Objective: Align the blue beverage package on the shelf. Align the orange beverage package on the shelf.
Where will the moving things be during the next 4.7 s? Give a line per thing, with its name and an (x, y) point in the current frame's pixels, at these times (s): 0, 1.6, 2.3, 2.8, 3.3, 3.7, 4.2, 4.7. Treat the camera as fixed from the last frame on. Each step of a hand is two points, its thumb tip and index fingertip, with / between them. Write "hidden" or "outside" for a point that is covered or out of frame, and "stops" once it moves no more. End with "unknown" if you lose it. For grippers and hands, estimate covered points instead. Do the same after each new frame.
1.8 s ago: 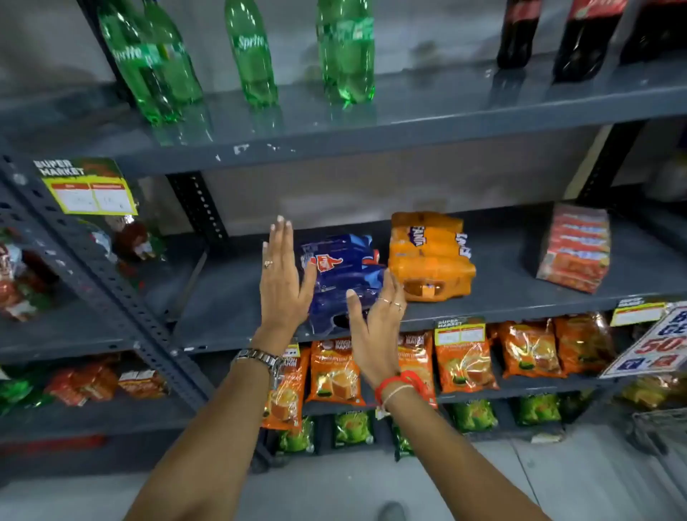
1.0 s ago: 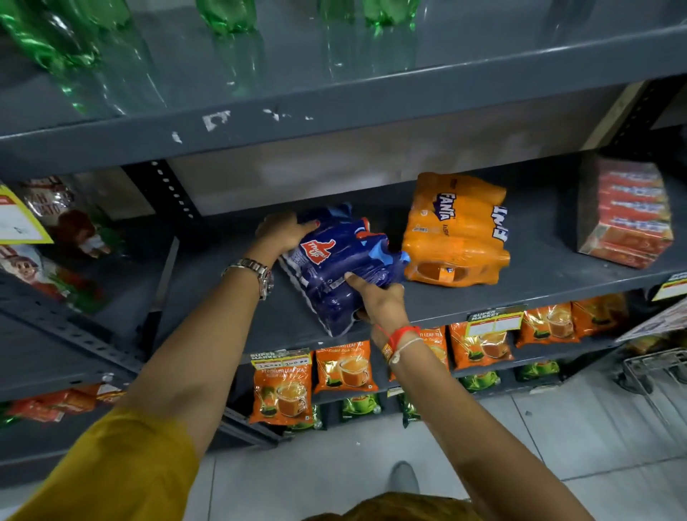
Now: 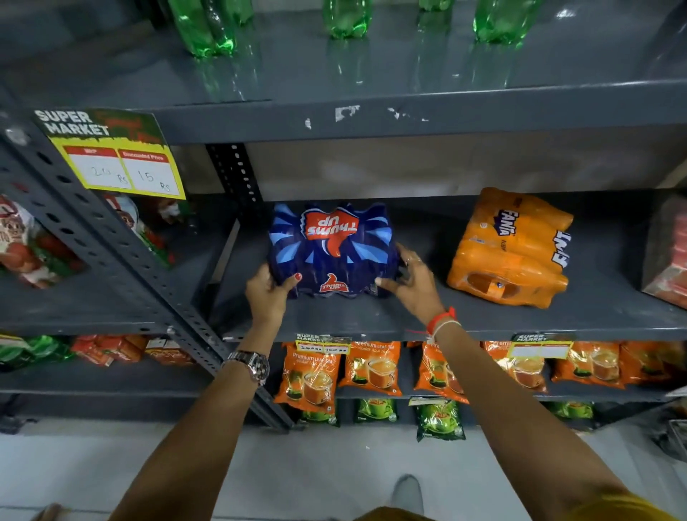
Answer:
blue Thums Up bottle pack: (331, 249) (301, 247) (303, 264) stops
orange Fanta bottle pack: (512, 249) (512, 249) (512, 249) (508, 243) (505, 239) (506, 229) (490, 237) (497, 238)
left hand: (299, 280)/(284, 266) (264, 273)/(246, 272) (245, 282)/(235, 275) (439, 270)/(440, 252) (506, 197)/(477, 196) (500, 238)/(479, 231) (487, 277)/(470, 264) (550, 279)/(504, 252)
right hand: (375, 280)/(389, 247) (352, 209)/(350, 220) (381, 270)/(385, 265) unknown

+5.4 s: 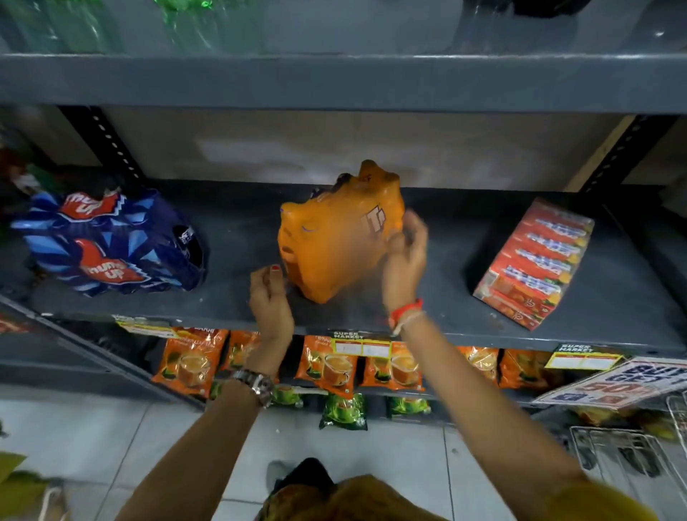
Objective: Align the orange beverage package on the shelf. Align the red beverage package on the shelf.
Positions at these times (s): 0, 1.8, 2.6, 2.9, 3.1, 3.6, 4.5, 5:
orange Fanta bottle pack: (340, 231) (336, 250) stops
red Maaza juice carton pack: (535, 263) (527, 260) (541, 246) (531, 246) (528, 245) (525, 256) (558, 264) (549, 260)
left hand: (275, 270)/(280, 268) (471, 216)/(483, 209) (548, 194)/(523, 193) (524, 214)/(494, 213) (512, 226)/(484, 221) (495, 272)/(476, 254) (547, 263)/(543, 240) (480, 256)/(481, 249)
right hand: (391, 234)/(401, 216) (537, 286)/(526, 279) (621, 271)/(619, 277) (602, 254)/(613, 260) (602, 248)/(617, 253) (605, 288)/(632, 255) (644, 310)/(626, 312) (609, 281)/(615, 270)

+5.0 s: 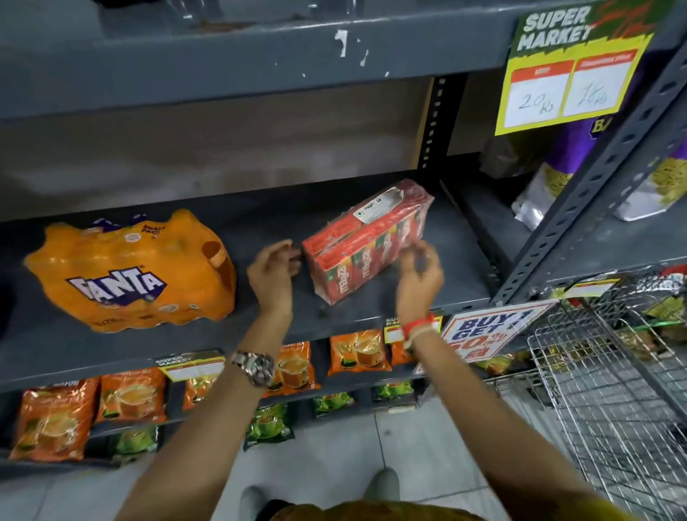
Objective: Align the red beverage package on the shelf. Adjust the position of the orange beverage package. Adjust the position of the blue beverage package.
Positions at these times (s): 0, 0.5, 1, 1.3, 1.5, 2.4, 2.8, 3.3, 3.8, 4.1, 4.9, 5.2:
blue Thums Up bottle pack: hidden hidden hidden hidden outside outside outside outside outside outside (19, 302) (20, 302)
orange Fanta bottle pack: (133, 272) (133, 272) (133, 272) (133, 272) (133, 272) (138, 273) (138, 281) (138, 291) (128, 295) stops
red Maaza juice carton pack: (368, 241) (369, 238) (397, 260) (403, 266) (406, 268) (458, 254) stops
left hand: (286, 251)/(291, 244) (318, 261)/(314, 251) (335, 292)/(328, 275) (335, 297)/(329, 279) (336, 294)/(330, 277) (70, 286)/(81, 277) (69, 305)/(75, 296) (66, 311)/(72, 299) outside outside outside outside
right hand: (401, 253)/(402, 241) (423, 207)/(438, 216) (459, 244)/(472, 251) (464, 251)/(475, 256) (470, 251)/(476, 256) (178, 268)/(199, 262) (185, 263)/(216, 255) (193, 285)/(216, 275) (93, 359)/(83, 364) outside outside outside

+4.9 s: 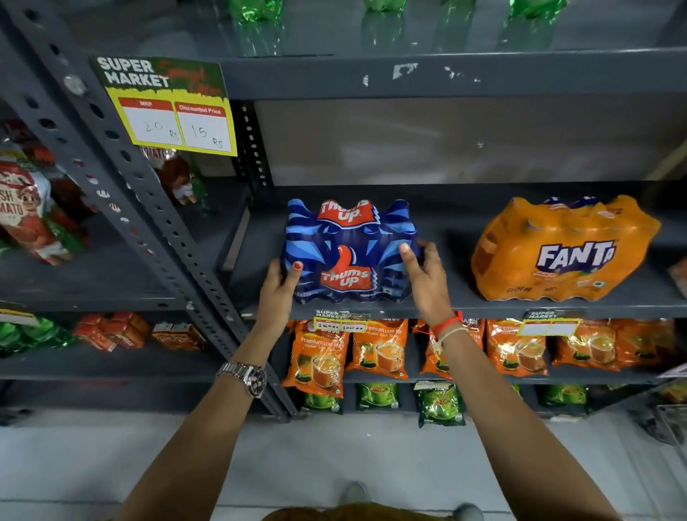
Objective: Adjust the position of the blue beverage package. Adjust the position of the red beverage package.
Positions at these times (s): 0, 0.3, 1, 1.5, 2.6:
blue Thums Up bottle pack: (348, 251) (340, 252) (336, 252) (308, 254) (308, 254)
red Maaza juice carton pack: (680, 275) (680, 275) (680, 275) (680, 275) (647, 259)
left hand: (300, 265)/(293, 254) (293, 263)/(289, 255) (297, 268)/(276, 254) (473, 297)/(439, 252) outside
right hand: (402, 244)/(406, 245) (394, 247)/(402, 250) (396, 248)/(407, 241) (551, 299)/(576, 273) outside

